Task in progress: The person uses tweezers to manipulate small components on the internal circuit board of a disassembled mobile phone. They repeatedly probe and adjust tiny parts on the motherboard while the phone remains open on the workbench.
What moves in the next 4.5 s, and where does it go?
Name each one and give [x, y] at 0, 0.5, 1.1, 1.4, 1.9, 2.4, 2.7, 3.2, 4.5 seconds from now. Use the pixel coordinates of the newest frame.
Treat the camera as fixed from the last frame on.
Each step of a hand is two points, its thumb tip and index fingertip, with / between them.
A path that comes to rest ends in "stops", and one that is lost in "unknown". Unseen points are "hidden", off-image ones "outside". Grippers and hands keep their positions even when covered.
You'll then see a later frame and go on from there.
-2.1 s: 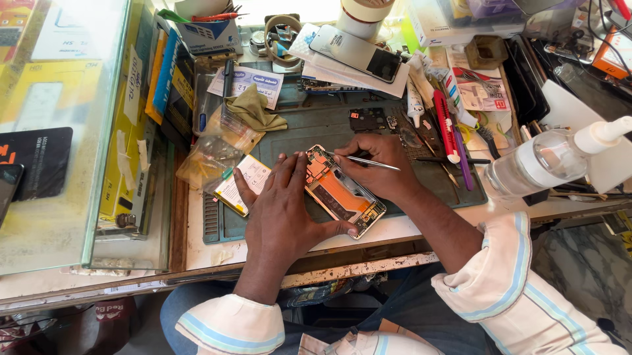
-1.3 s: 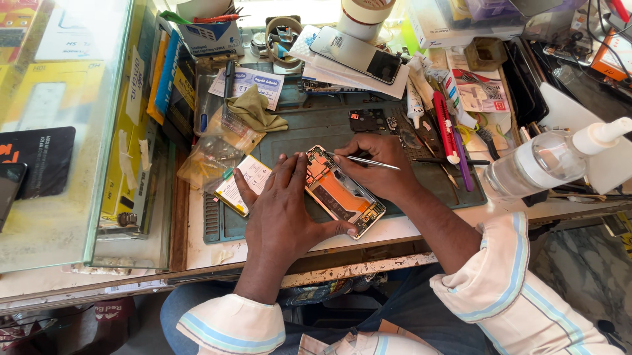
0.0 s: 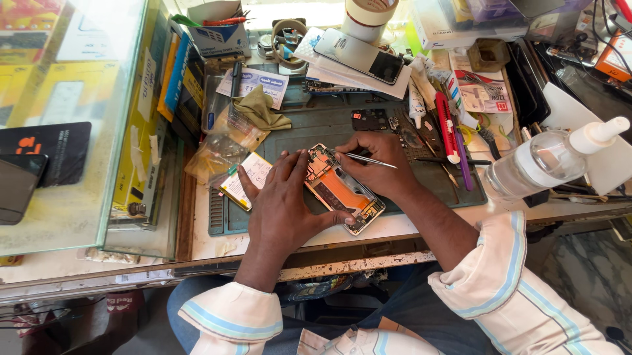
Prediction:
metal tweezers: [367, 160] [364, 158] [359, 163] [360, 161] [359, 164] stops
left hand: [354, 224]/[301, 153] [321, 168]/[311, 148] [315, 143]/[318, 141] [315, 141]/[315, 143] [315, 140]/[319, 139] [310, 142]/[315, 137] [306, 142]/[312, 133] [314, 140]/[313, 139] [314, 141]/[313, 135]

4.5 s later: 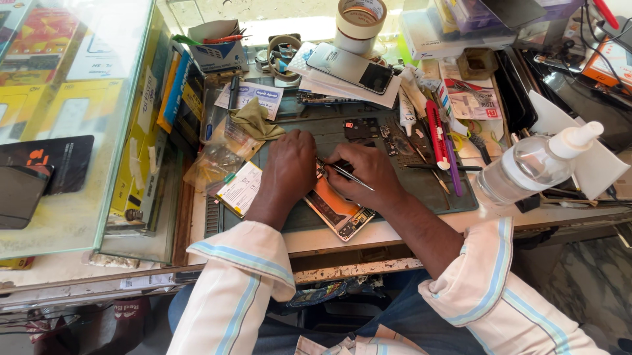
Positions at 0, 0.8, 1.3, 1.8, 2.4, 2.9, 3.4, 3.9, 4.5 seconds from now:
metal tweezers: [350, 177] [352, 168] [351, 167] [349, 169] [350, 165] [347, 170] [344, 170] [352, 161] [345, 173]

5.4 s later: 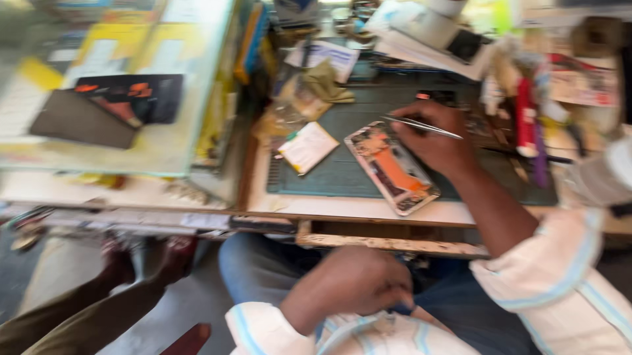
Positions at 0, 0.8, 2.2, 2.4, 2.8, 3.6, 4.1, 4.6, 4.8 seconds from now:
opened phone with orange internals: [391, 169] [372, 176] stops
metal tweezers: [427, 127] [401, 138] [401, 136] [398, 138] [399, 136] [397, 135] [395, 141] stops
left hand: [404, 297]/[400, 290] [378, 178]/[340, 136] [376, 185]/[342, 138] stops
right hand: [395, 126]/[397, 116] [370, 136]/[372, 130] [369, 134]/[373, 130] [367, 133]/[369, 130] [366, 133]/[372, 130] [366, 134]/[369, 130] stops

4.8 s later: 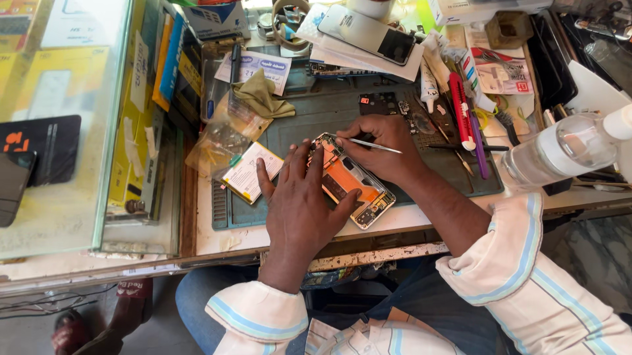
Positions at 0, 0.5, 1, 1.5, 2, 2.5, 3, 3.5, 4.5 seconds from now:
left hand: [354, 195]/[315, 148] [354, 192]/[314, 145] [353, 193]/[314, 145] [351, 194]/[313, 145] [352, 193]/[313, 144] [353, 192]/[315, 144] [349, 181]/[311, 141] [326, 146]/[321, 143] [339, 233]/[318, 209]
right hand: [340, 143]/[344, 136] [338, 140]/[341, 134] [337, 142]/[337, 132] [337, 140]/[340, 132] [334, 141]/[336, 133] [335, 139]/[337, 131] [340, 136]/[340, 127] [348, 154]/[345, 145] [355, 135]/[355, 126]

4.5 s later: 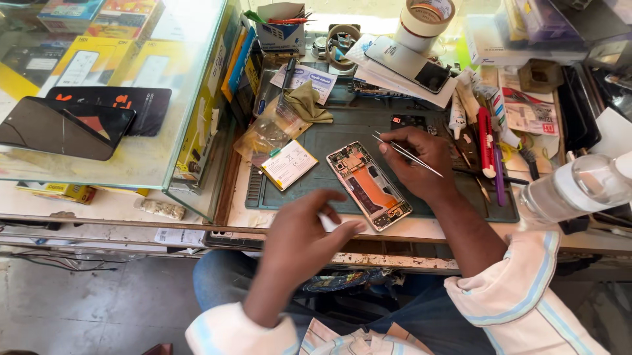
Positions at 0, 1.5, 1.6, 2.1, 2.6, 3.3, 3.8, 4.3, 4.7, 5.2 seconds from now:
metal tweezers: [408, 155] [424, 150] [423, 148] [428, 148] [423, 151] [435, 149] [448, 189] [452, 218] [444, 215] [439, 219]
left hand: [355, 231]/[339, 207] [419, 182]/[350, 152] [417, 181]/[348, 150] [395, 176]/[344, 122] [389, 165]/[346, 121] [372, 218]/[384, 138] [375, 216]/[367, 154] [383, 207]/[364, 169] [387, 205]/[363, 170] [388, 208]/[370, 157]
right hand: [384, 148]/[385, 139] [399, 132]/[398, 125] [401, 131]/[401, 123] [403, 122]/[404, 116] [399, 123]/[399, 121] [415, 129]/[417, 119] [429, 179]/[431, 154] [427, 205]/[429, 188] [420, 205]/[422, 194] [415, 205]/[418, 198]

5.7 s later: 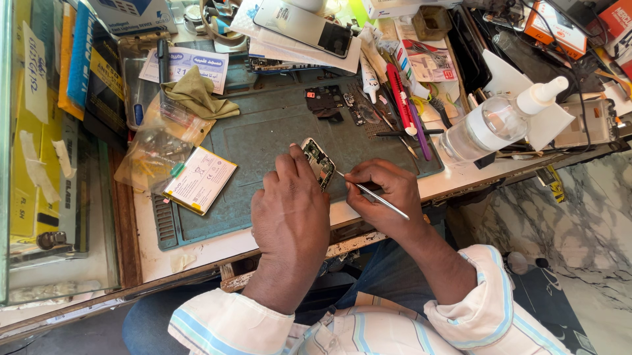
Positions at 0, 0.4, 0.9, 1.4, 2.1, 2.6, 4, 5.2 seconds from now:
opened phone with orange internals: [309, 179] [310, 178] [303, 178] [295, 182] stops
metal tweezers: [374, 195] [363, 202] [367, 191] [371, 189] [368, 182] stops
left hand: [313, 193]/[289, 146] [318, 193]/[289, 146] [322, 197]/[282, 155] [319, 195]/[280, 165] [318, 195]/[279, 161] [318, 195]/[278, 158] stops
right hand: [347, 187]/[351, 181] [345, 189]/[347, 181] [346, 180]/[344, 172] [343, 181]/[346, 174] [341, 175]/[340, 169] stops

